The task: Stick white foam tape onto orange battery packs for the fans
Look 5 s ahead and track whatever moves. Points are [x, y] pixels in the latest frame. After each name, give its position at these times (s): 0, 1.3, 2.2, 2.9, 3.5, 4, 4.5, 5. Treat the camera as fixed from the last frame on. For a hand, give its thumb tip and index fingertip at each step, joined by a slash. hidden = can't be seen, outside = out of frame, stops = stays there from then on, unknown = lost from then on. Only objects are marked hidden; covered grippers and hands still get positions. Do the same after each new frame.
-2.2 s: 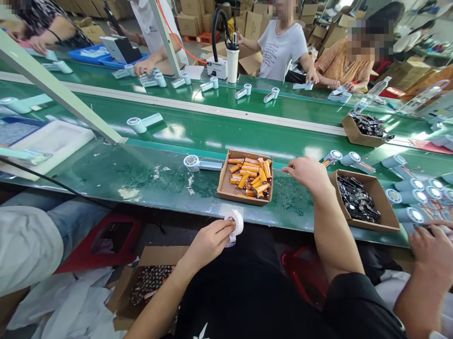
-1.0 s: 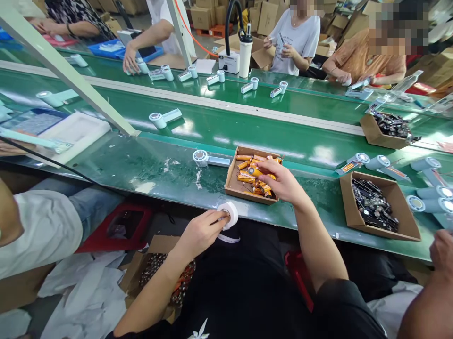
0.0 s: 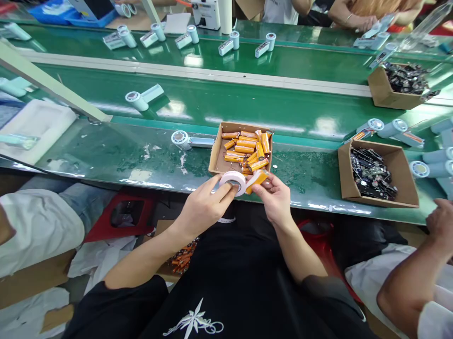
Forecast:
white foam tape roll: [233, 183] hidden [177, 177] [177, 177] [177, 177] [193, 182] [202, 182] [214, 179]
orange battery pack: [256, 180] [369, 82] hidden hidden [366, 127] stops
light blue fan housing: [190, 140] [269, 113] [271, 123] [303, 108] [358, 120] stops
light blue fan housing: [144, 97] [144, 97] [144, 97] [170, 122] [190, 141] stops
left hand: [230, 194]/[235, 191] [255, 120]/[258, 121] [275, 122]/[277, 124] unknown
right hand: [251, 185]/[254, 175] [325, 130]/[341, 120] [271, 136]/[273, 131] [301, 125]/[304, 120] [291, 164]/[296, 152] [211, 220]/[212, 224] [232, 159]/[230, 155] [229, 160]/[227, 161]

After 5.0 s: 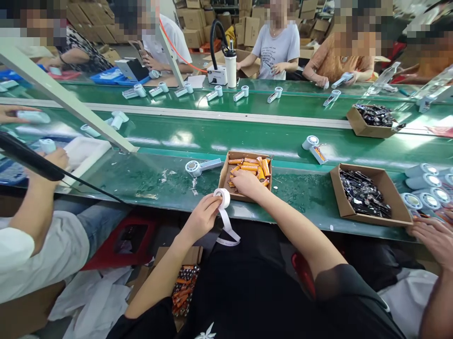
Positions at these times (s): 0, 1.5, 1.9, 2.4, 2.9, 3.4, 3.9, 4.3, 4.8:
white foam tape roll: [222, 198] [219, 201] [220, 202] [223, 203] [228, 206] [237, 213] [238, 204] [225, 218] [186, 199]
orange battery pack: hidden hidden hidden hidden [248, 198] [249, 208] [261, 198] [329, 181] [330, 202]
left hand: [216, 208]/[226, 199] [226, 211]/[223, 201] [221, 212]/[227, 199] [223, 214]/[227, 203] [221, 215]/[232, 208] [232, 218]/[237, 215] [240, 214]/[245, 205] [225, 226]/[229, 223] [204, 174]/[203, 171]
right hand: [234, 182]/[232, 183] [244, 174]/[242, 176] [247, 173]/[243, 168] [252, 171]/[248, 165] [246, 199]/[244, 200] [247, 211]/[245, 211] [257, 200]/[265, 194] [323, 183]/[328, 178] [327, 203]/[342, 199]

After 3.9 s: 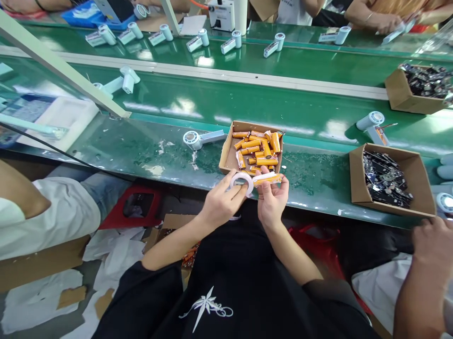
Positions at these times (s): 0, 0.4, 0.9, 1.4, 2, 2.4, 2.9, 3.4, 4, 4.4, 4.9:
white foam tape roll: [242, 184] [227, 196] [186, 174] [186, 174] [186, 174] [186, 174] [186, 174] [186, 174] [186, 174] [186, 174] [190, 167]
orange battery pack: [268, 179] [355, 162] [352, 186] [352, 154] [333, 56] [285, 92] hidden hidden hidden hidden [305, 117]
light blue fan housing: [202, 138] [202, 138] [207, 137] [244, 100] [272, 113] [273, 112] [277, 111] [281, 111] [287, 109] [291, 110] [297, 113]
left hand: [244, 194]/[249, 185] [227, 205]/[231, 201] [205, 147]/[204, 144] [233, 102]/[238, 105] [263, 117]/[264, 118] [269, 112]/[268, 113] [272, 111]/[272, 113] [276, 109]/[277, 112] [282, 111]/[282, 113] [289, 111]/[288, 112] [197, 163]/[200, 158]
right hand: [264, 180]/[273, 175] [347, 166]/[354, 161] [344, 189]/[360, 185] [329, 171]/[339, 162] [300, 103]/[304, 89] [275, 114]/[273, 106] [277, 119]/[273, 111] [276, 119]/[275, 114] [284, 118]/[284, 116] [282, 122]/[281, 121] [302, 125]/[300, 119]

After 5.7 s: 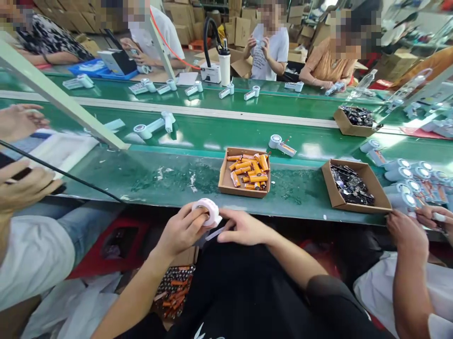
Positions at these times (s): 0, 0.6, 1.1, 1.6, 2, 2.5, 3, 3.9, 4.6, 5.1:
white foam tape roll: [206, 213] [201, 198] [212, 192] [226, 202] [191, 188] [198, 188] stops
orange battery pack: hidden hidden [235, 193] [252, 199] [249, 210] [252, 222] [266, 228] [288, 229] [292, 228] [291, 222]
left hand: [203, 221]/[209, 217] [195, 206]/[205, 200] [217, 199]/[215, 194] [231, 211]/[231, 204] [197, 196]/[197, 187] [241, 230]/[240, 224] [261, 227]/[266, 237] [284, 230]/[290, 239] [289, 231]/[298, 233] [286, 216]/[293, 225]
right hand: [220, 232]/[216, 218] [236, 176]/[230, 178] [239, 198]/[225, 192] [251, 200]/[244, 197] [249, 215]/[245, 207] [246, 230]/[253, 220] [266, 232]/[272, 222] [286, 234]/[292, 225] [291, 231]/[298, 223] [291, 227]/[295, 219]

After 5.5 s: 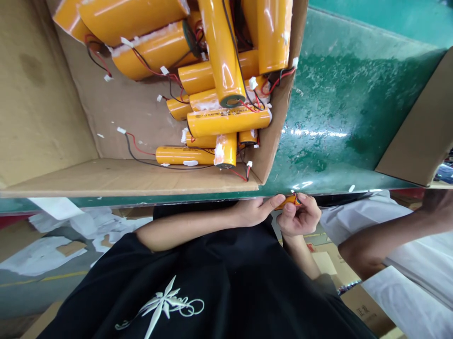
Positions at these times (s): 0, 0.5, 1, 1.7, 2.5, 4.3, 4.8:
orange battery pack: [289, 201] [293, 199] [299, 199] [348, 218] [262, 237] [275, 257] [277, 254]
left hand: [284, 198]/[289, 200] [285, 199]/[298, 189] [285, 198]/[291, 197] [284, 201]/[289, 200] [262, 272]/[268, 224] [250, 253]/[248, 261] [255, 260]/[258, 262]
right hand: [287, 205]/[301, 196] [294, 198]/[307, 187] [297, 198]/[314, 189] [363, 212]/[355, 184] [277, 227]/[257, 207] [296, 270]/[290, 254] [300, 264]/[297, 229]

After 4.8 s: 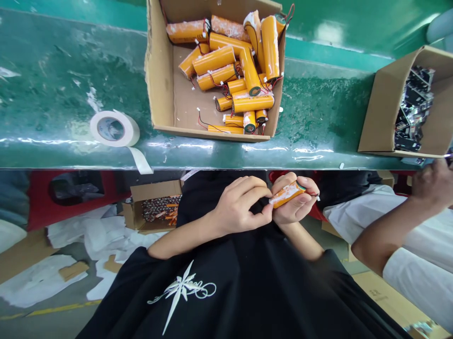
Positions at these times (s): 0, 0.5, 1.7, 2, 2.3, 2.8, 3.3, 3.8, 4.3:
white foam tape roll: [115, 128] [115, 128] [154, 161] [216, 192] [226, 191] [239, 183] [79, 140] hidden hidden
orange battery pack: [287, 195] [285, 194] [263, 185] [255, 191] [250, 193] [283, 171] outside [334, 122] [327, 118]
left hand: [270, 204]/[273, 201] [272, 209]/[269, 212] [146, 173]/[164, 167] [200, 202]/[213, 206] [211, 201]/[222, 202] [237, 193]/[245, 190] [101, 169]/[104, 146] outside outside
right hand: [304, 200]/[299, 177] [309, 186]/[292, 167] [271, 184]/[264, 161] [254, 193]/[248, 169] [248, 193]/[238, 172] [283, 179]/[298, 157] outside [338, 122]/[344, 112] [339, 116]/[332, 107]

